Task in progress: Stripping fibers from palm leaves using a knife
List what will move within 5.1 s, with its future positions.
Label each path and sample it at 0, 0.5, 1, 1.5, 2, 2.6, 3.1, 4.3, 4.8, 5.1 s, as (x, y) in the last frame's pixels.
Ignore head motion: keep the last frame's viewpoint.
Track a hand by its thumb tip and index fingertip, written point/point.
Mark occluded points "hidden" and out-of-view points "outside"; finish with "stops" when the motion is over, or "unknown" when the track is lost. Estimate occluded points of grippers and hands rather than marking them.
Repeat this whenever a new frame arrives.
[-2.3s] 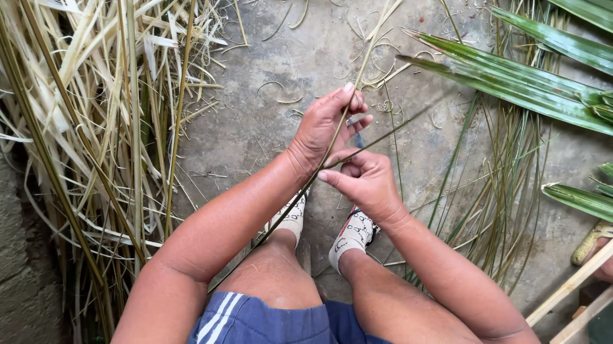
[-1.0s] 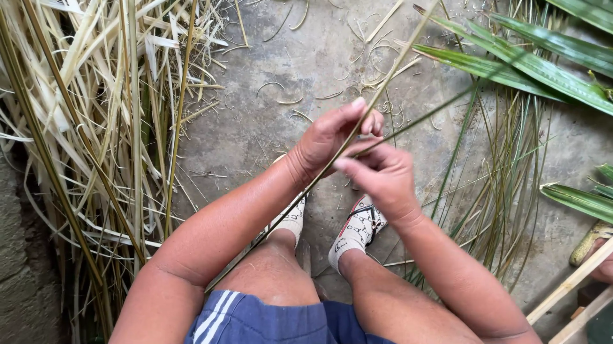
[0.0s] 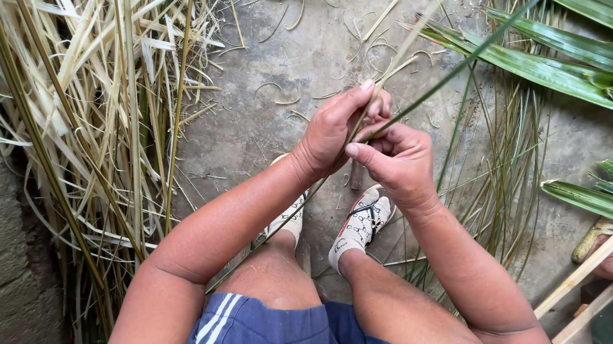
long green and pale palm strip: (345, 148) (339, 162) (348, 155) (335, 184) (320, 192) (294, 167) (312, 183) (315, 195) (321, 205) (325, 201)
left hand: (368, 82)/(376, 112) (334, 59)/(348, 88) (366, 88)/(372, 122) (352, 96)/(352, 120) (331, 109)/(331, 126) (288, 73)/(295, 95) (277, 92)/(310, 120) (318, 126)/(323, 161) (331, 118)/(347, 150) (327, 146)/(331, 175)
right hand: (342, 152)/(349, 142) (332, 166)/(337, 158) (345, 159)/(351, 152) (327, 213)/(343, 207) (307, 224)/(344, 227) (280, 206)/(307, 219) (298, 196)/(327, 222) (308, 215)/(325, 222) (312, 229)/(326, 235) (320, 221)/(332, 236)

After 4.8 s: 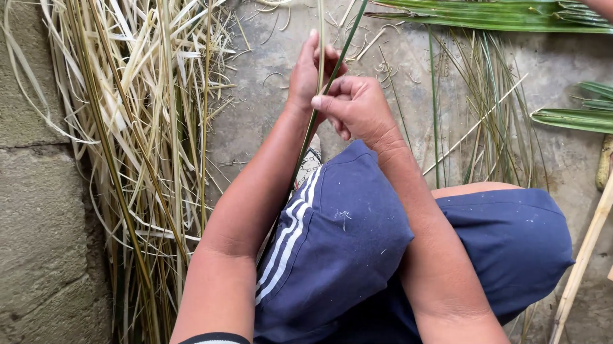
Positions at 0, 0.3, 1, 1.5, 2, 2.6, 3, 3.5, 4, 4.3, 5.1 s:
long green and pale palm strip: (319, 96) (321, 93) (328, 97) (319, 110) (330, 96) (336, 97) (327, 109) (337, 97) (331, 115) (345, 99) (347, 96)
left hand: (314, 31)/(330, 55) (316, 59)/(324, 80) (324, 52)/(337, 80) (304, 48)/(313, 69) (322, 50)/(327, 75) (324, 47)/(333, 69) (321, 43)/(326, 61) (343, 70)/(344, 78) (327, 41)/(334, 54) (341, 37)/(345, 58) (347, 53)/(351, 74)
right hand: (314, 100)/(325, 106) (318, 95)/(330, 105) (322, 103)/(334, 108) (315, 117)/(328, 117) (326, 98)/(334, 102) (330, 100)/(341, 100) (319, 117)/(328, 117) (332, 100)/(342, 100) (326, 121)/(333, 118) (339, 101)/(352, 100) (341, 99)/(350, 97)

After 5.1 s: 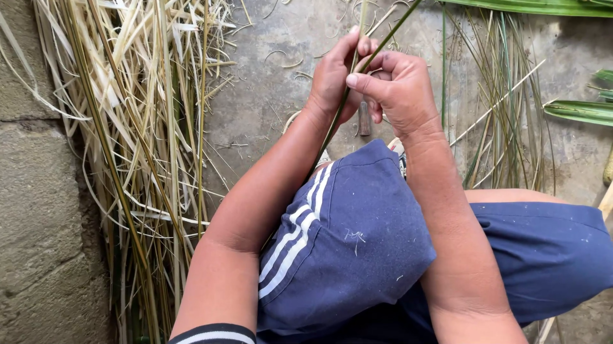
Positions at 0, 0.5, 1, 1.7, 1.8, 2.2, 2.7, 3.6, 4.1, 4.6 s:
long green and pale palm strip: (353, 76) (333, 93) (358, 71) (356, 78) (352, 73) (340, 89) (344, 88) (349, 81) (334, 100) (342, 88)
left hand: (356, 29)/(359, 53) (331, 1)/(343, 15) (364, 30)/(364, 46) (351, 25)/(364, 50) (354, 34)/(364, 54) (339, 37)/(341, 47) (352, 33)/(354, 51) (352, 43)/(359, 53) (335, 27)/(346, 36) (336, 48)/(347, 59)
right hand: (347, 80)/(357, 78) (329, 97)/(340, 98) (355, 73)/(363, 68) (351, 78)/(360, 80) (349, 75)/(359, 75) (336, 95)/(347, 91) (341, 91)/(354, 86) (345, 88)/(354, 82) (330, 105)/(338, 99) (338, 94)/(344, 87)

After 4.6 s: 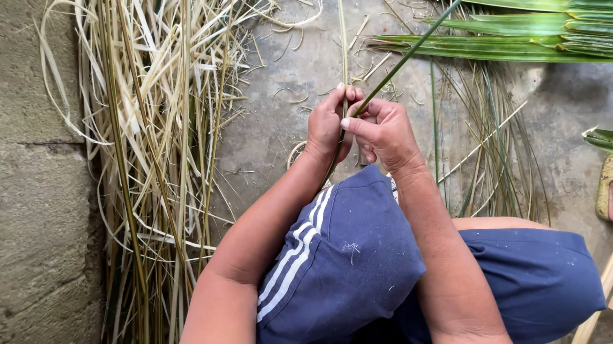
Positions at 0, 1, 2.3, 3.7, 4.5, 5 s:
long green and pale palm strip: (346, 118) (351, 115) (366, 101) (353, 108) (334, 125) (331, 120)
left hand: (340, 85)/(350, 95) (355, 57)/(360, 74) (288, 218)/(275, 226) (340, 54)/(349, 70) (315, 63)/(330, 80) (324, 85)/(331, 97)
right hand: (342, 123)/(348, 118) (353, 122)/(356, 113) (378, 84)/(380, 84) (349, 105)/(355, 108) (329, 132)/(336, 126) (330, 124)/(332, 120)

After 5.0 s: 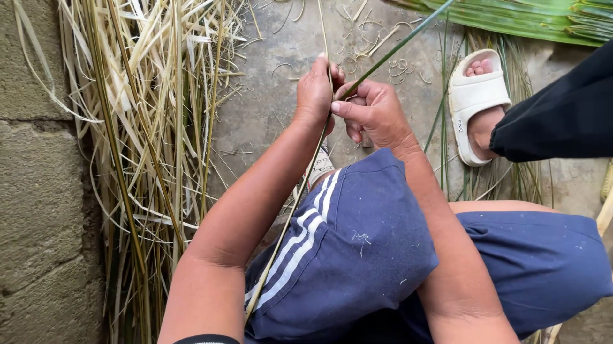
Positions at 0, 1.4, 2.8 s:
long green and pale palm strip: (333, 102) (321, 117) (331, 103)
left hand: (327, 63)/(334, 76) (313, 60)/(325, 78) (309, 31)/(327, 54)
right hand: (333, 107)/(335, 103) (318, 122)/(322, 115) (335, 106)/(335, 109)

